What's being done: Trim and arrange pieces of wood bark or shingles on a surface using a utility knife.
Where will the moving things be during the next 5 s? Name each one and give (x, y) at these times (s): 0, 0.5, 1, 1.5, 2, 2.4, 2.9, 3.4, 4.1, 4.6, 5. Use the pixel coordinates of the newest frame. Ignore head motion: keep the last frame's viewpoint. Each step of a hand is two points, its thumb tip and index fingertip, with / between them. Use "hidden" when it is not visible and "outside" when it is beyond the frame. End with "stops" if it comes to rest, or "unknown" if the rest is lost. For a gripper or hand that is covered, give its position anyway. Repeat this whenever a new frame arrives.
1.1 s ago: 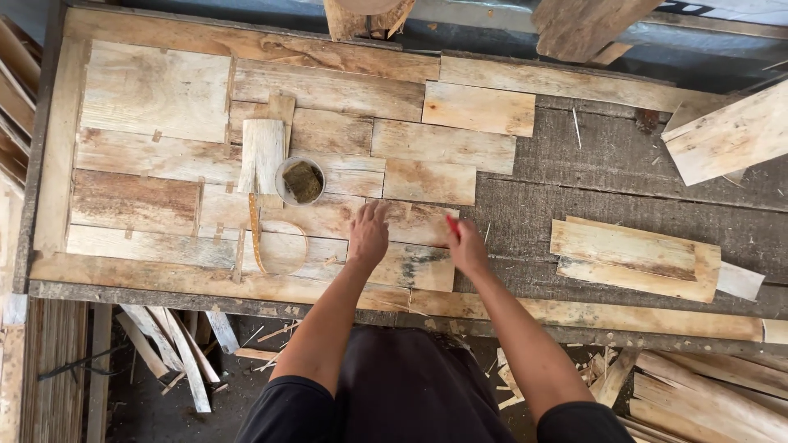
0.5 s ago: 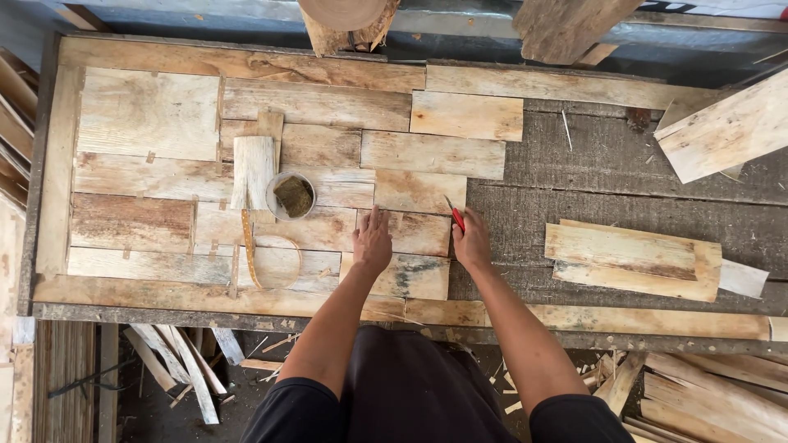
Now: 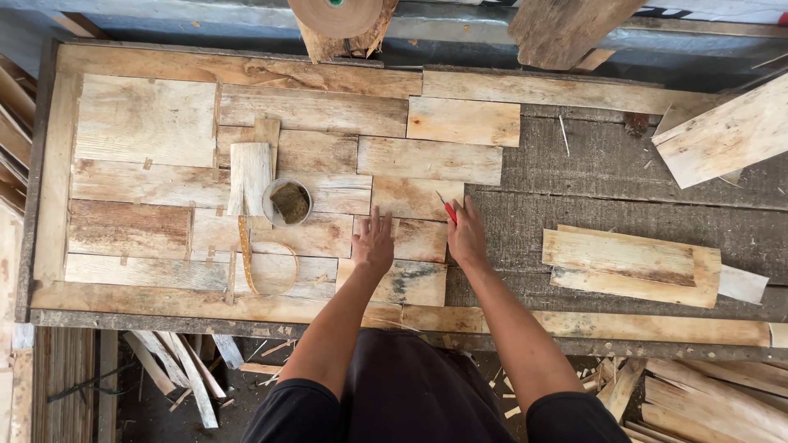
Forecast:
red utility knife: (449, 212) (438, 209) (440, 210) (463, 224) (452, 233) (452, 237) (455, 239) (457, 239) (463, 238) (457, 237) (456, 239)
left hand: (392, 241)/(388, 211) (389, 240)/(387, 211) (390, 243)/(387, 213) (399, 261)/(395, 235) (402, 264)/(395, 234) (402, 263)/(396, 234) (400, 264)/(396, 235) (400, 259)/(395, 234) (393, 259)/(394, 236) stops
right hand: (451, 220)/(455, 201) (439, 219)/(443, 195) (442, 219)/(443, 197) (461, 230)/(465, 220) (450, 238)/(451, 229) (450, 240)/(451, 232) (451, 242)/(453, 231) (453, 245)/(455, 237) (456, 245)/(464, 231) stops

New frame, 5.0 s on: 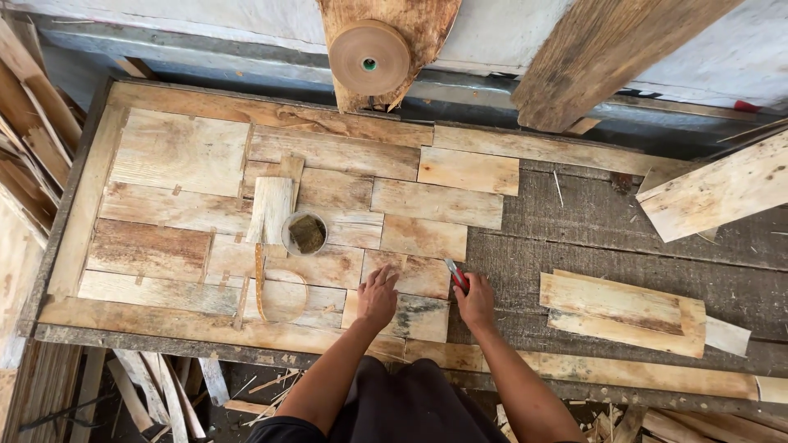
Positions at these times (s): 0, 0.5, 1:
red utility knife: (458, 277) (457, 278) (464, 293)
left hand: (395, 293)/(397, 275) (394, 294)/(396, 275) (379, 298)/(374, 278)
right hand: (455, 287)/(466, 275) (457, 287)/(466, 274) (526, 272)/(528, 261)

